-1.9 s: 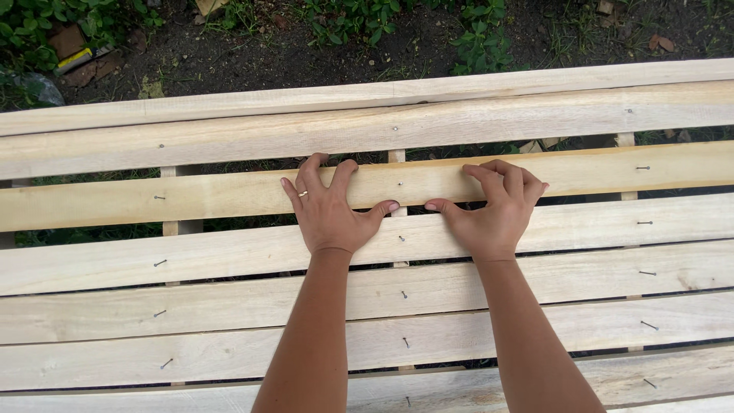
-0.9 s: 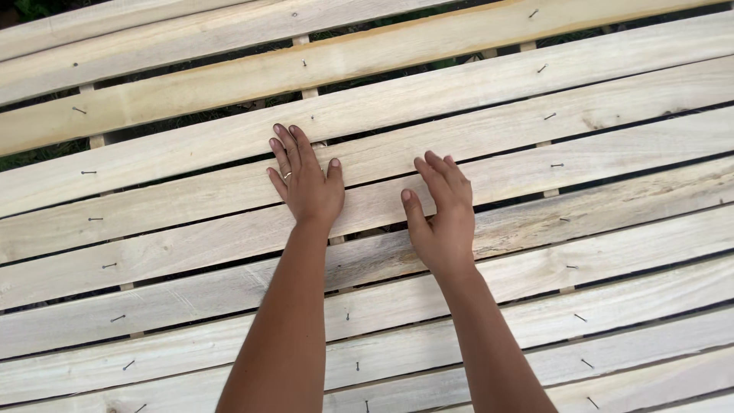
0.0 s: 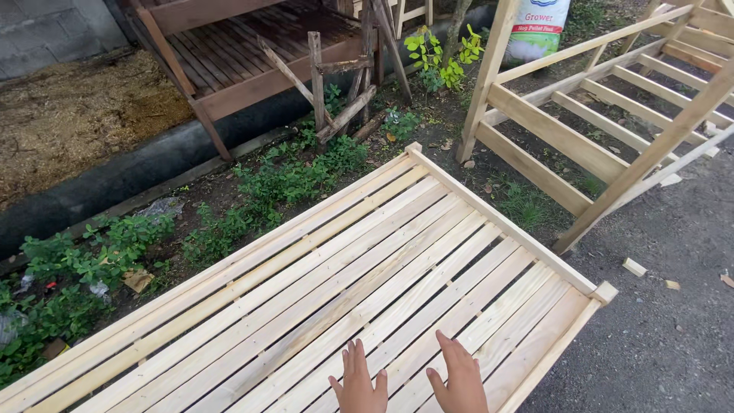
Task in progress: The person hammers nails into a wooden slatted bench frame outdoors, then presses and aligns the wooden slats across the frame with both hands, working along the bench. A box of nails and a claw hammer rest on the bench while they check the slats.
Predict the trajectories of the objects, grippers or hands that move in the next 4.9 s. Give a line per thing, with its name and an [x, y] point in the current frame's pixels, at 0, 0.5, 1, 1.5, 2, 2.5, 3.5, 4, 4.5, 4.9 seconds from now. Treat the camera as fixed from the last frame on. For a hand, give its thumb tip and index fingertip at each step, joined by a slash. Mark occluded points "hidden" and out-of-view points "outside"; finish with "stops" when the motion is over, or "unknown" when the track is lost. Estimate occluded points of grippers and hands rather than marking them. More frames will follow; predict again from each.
yellowish wooden slat: [235, 289] [235, 289] [235, 289] [235, 289] [235, 289] [235, 289] [282, 190] [300, 199] [299, 202] [294, 206]
left hand: [382, 373]/[356, 341] [590, 329]/[563, 301] [595, 225]/[569, 211] [554, 172]/[523, 165] [518, 171]/[495, 172] [444, 170]/[429, 176] [381, 155]/[375, 171] [383, 163]/[387, 171] [380, 162]/[383, 169] [381, 164]/[380, 177]
right hand: [429, 371]/[438, 329] [632, 335]/[640, 292] [626, 241]/[621, 207] [608, 149]/[601, 124] [538, 132]/[523, 114] [464, 148]/[451, 145] [391, 162]/[390, 158] [392, 164]/[392, 162] stops

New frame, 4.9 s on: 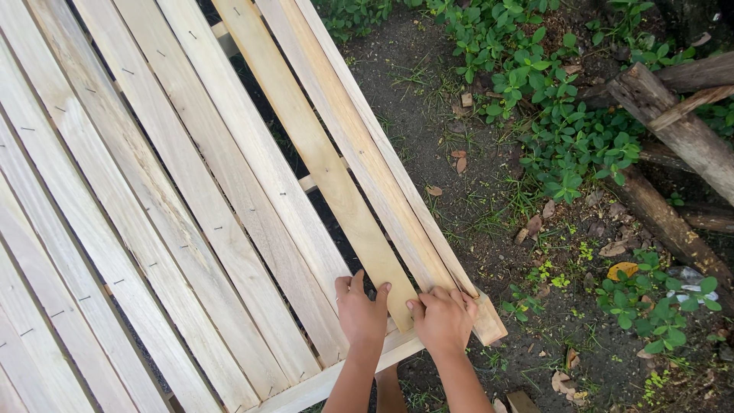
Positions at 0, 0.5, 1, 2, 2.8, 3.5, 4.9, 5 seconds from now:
yellowish wooden slat: [235, 9] outside outside stops
left hand: [398, 274]/[369, 262] [406, 302]/[363, 217] [401, 291]/[363, 224] [257, 316]/[234, 255] outside outside outside outside
right hand: [406, 294]/[416, 296] [399, 306]/[433, 255] [400, 306]/[434, 262] [275, 289]/[303, 249] outside outside outside outside

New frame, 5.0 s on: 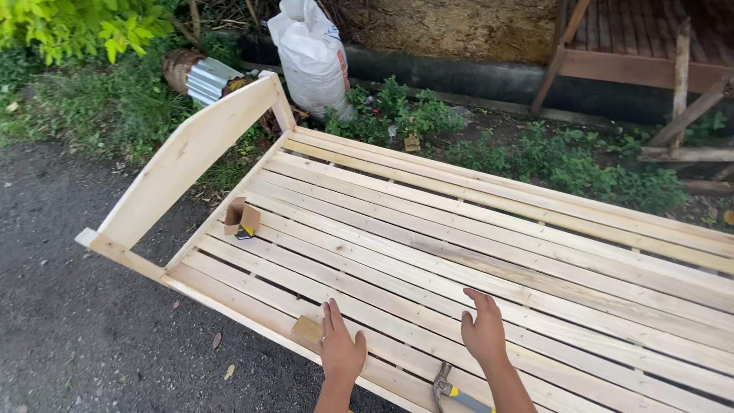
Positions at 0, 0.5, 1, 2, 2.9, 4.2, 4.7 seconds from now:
left hand: [360, 334]/[329, 300] [393, 307]/[382, 272] [417, 285]/[412, 258] [445, 225]/[445, 211] [447, 236]/[440, 220] stops
right hand: [467, 313]/[466, 291] [506, 312]/[517, 297] [483, 272]/[503, 257] [460, 233]/[477, 222] [460, 237]/[473, 222] [462, 235]/[478, 222] [462, 236]/[479, 224]

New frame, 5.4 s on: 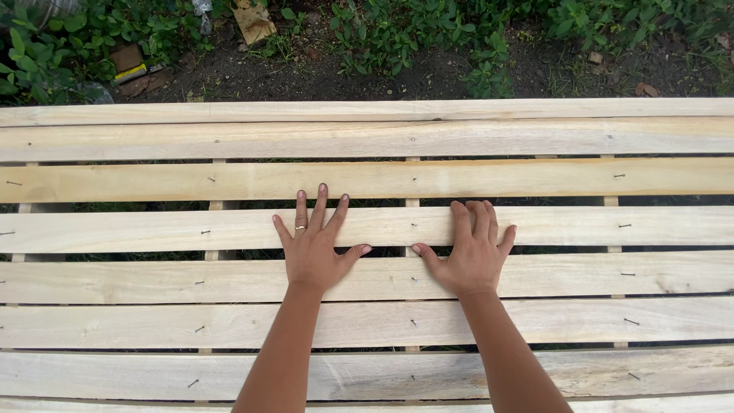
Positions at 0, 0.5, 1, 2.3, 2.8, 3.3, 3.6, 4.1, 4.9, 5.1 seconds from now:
left hand: [374, 248]/[346, 197] [366, 250]/[343, 202] [367, 252]/[343, 205] [399, 288]/[372, 242] [403, 290]/[371, 236] [402, 298]/[371, 240] stops
right hand: [415, 243]/[456, 204] [410, 244]/[450, 204] [410, 244]/[449, 206] [422, 291]/[450, 245] [423, 290]/[452, 247] [426, 288]/[453, 245] [422, 255]/[452, 213] [421, 248]/[454, 208] [421, 288]/[444, 253] [415, 299]/[443, 254]

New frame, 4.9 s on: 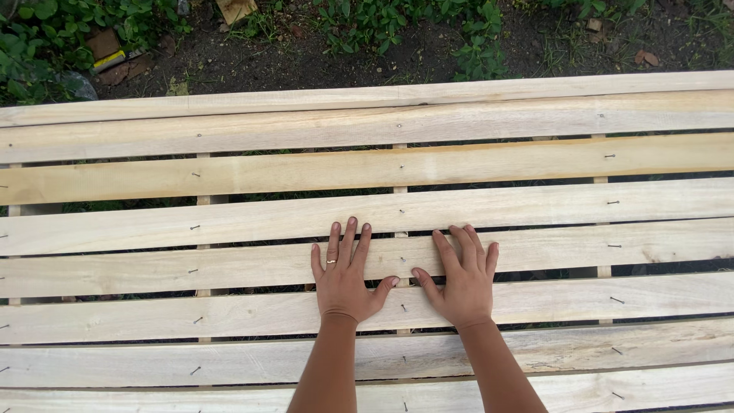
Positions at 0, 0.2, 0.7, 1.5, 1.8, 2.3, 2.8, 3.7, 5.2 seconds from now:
pale pinkish wooden slat: [404, 307] [404, 307] [404, 307] [402, 297] [401, 292] [400, 299] stops
left hand: [397, 277]/[366, 227] [397, 277]/[366, 228] [396, 269]/[365, 216] [379, 299]/[358, 263] [379, 298]/[347, 262] [381, 306]/[341, 266] [381, 313]/[346, 273] [381, 304]/[348, 262] [386, 389]/[363, 338]
right hand: [414, 270]/[436, 234] [408, 281]/[435, 237] [409, 318]/[419, 266] [418, 298]/[437, 264] [416, 297]/[443, 263] [409, 307]/[443, 266] [407, 313]/[440, 270] [415, 311]/[440, 270] [435, 390]/[450, 345]

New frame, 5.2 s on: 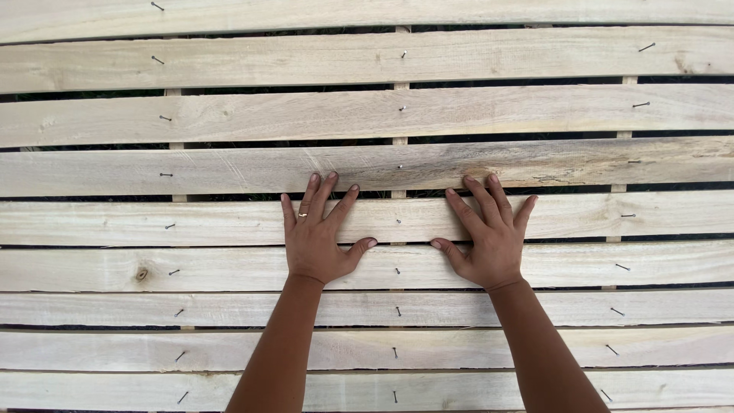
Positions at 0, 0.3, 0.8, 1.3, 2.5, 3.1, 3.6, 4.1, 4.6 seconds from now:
narrow pale wooden slat: [398, 309] [398, 309] [398, 309] [398, 309] [398, 309] [398, 305] [396, 296] [396, 287] [398, 277]
left hand: [377, 242]/[355, 190] [379, 240]/[356, 198] [379, 239]/[355, 198] [375, 231]/[352, 188] [376, 279]/[357, 239] [379, 315]/[366, 274] [378, 303]/[368, 275] [374, 308]/[363, 273] [377, 331]/[365, 295]
right hand: [428, 239]/[447, 195] [430, 237]/[449, 196] [429, 237]/[450, 195] [429, 233]/[449, 192] [415, 277]/[427, 238] [416, 316]/[423, 277] [418, 304]/[421, 275] [414, 311]/[425, 276] [414, 338]/[422, 303]

